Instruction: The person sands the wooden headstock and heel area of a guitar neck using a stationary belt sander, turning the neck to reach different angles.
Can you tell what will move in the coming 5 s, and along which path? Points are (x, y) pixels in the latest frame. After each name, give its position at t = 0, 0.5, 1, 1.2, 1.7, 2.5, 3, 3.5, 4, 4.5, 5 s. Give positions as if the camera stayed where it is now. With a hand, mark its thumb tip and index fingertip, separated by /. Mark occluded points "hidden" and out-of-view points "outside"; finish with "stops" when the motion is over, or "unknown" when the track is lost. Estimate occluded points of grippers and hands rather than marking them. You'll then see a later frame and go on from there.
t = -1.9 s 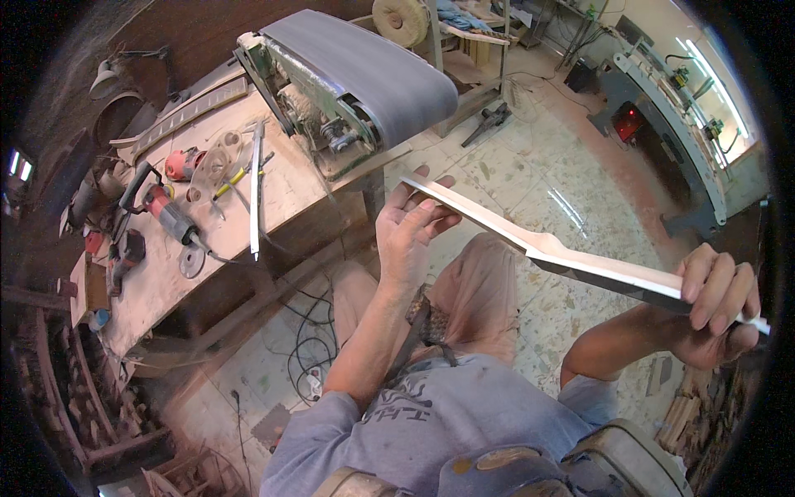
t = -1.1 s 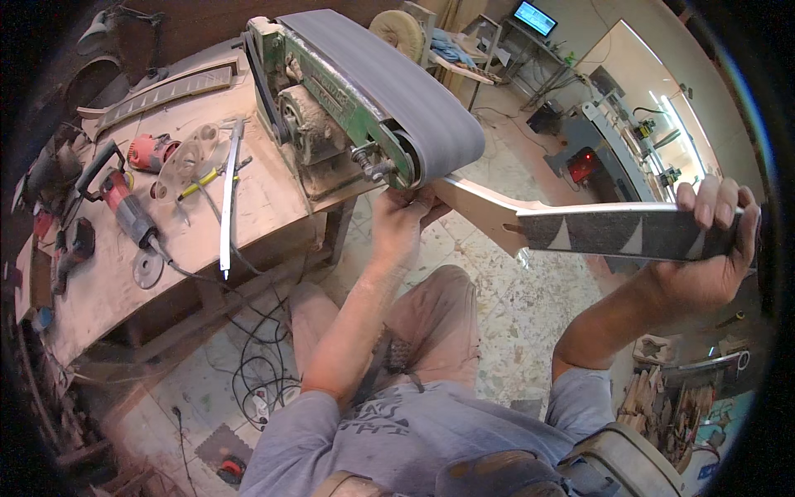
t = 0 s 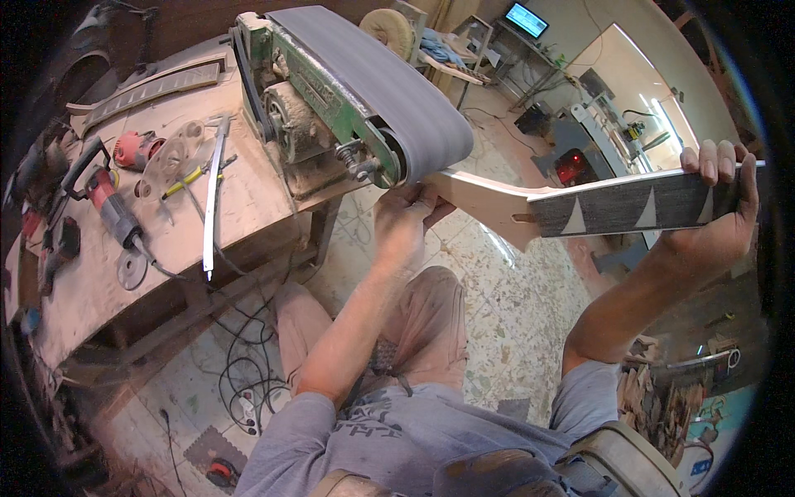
wooden guitar neck with dark fretboard: (615, 206) (584, 189) (542, 176) (518, 167) (630, 224) (618, 200) (582, 183) (530, 164) (520, 240) (540, 279) (581, 294)
left hand: (435, 192)/(438, 178) (418, 192)/(420, 169) (398, 184)/(402, 165) (386, 179)/(391, 164) (439, 196)/(437, 173) (442, 191)/(441, 169) (421, 189)/(422, 168) (398, 186)/(397, 165) (329, 220)/(349, 202) (398, 243)/(366, 217) (425, 239)/(416, 217)
right hand: (749, 178)/(735, 158) (725, 148)/(707, 128) (685, 110)/(664, 94) (657, 95)/(633, 85) unknown

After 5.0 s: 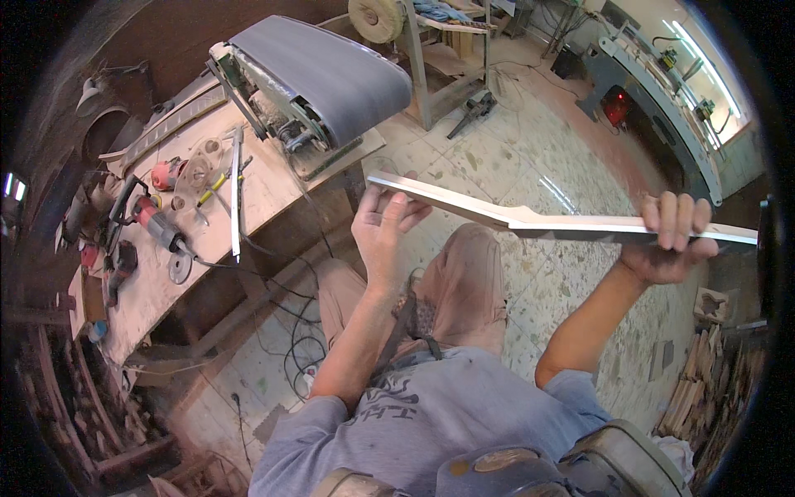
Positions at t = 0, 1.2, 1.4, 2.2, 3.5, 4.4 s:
wooden guitar neck with dark fretboard: (584, 227) (601, 105) (574, 93) (628, 86) (523, 209) (564, 236)
left hand: (401, 192)/(399, 173) (398, 139)/(410, 135) (393, 142)/(400, 136) (404, 141)/(410, 132) (313, 208)/(343, 178) (364, 199)/(385, 188)

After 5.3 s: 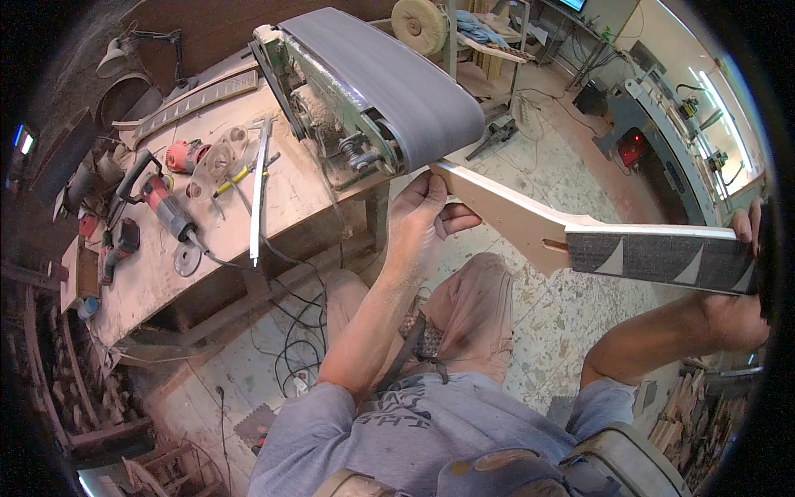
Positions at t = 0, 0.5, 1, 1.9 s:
wooden guitar neck with dark fretboard: (655, 255) (649, 218) (637, 200) (532, 240)
left hand: (436, 173)/(456, 174) (429, 170)/(441, 168) (430, 170)/(440, 159) (345, 219)/(349, 193)

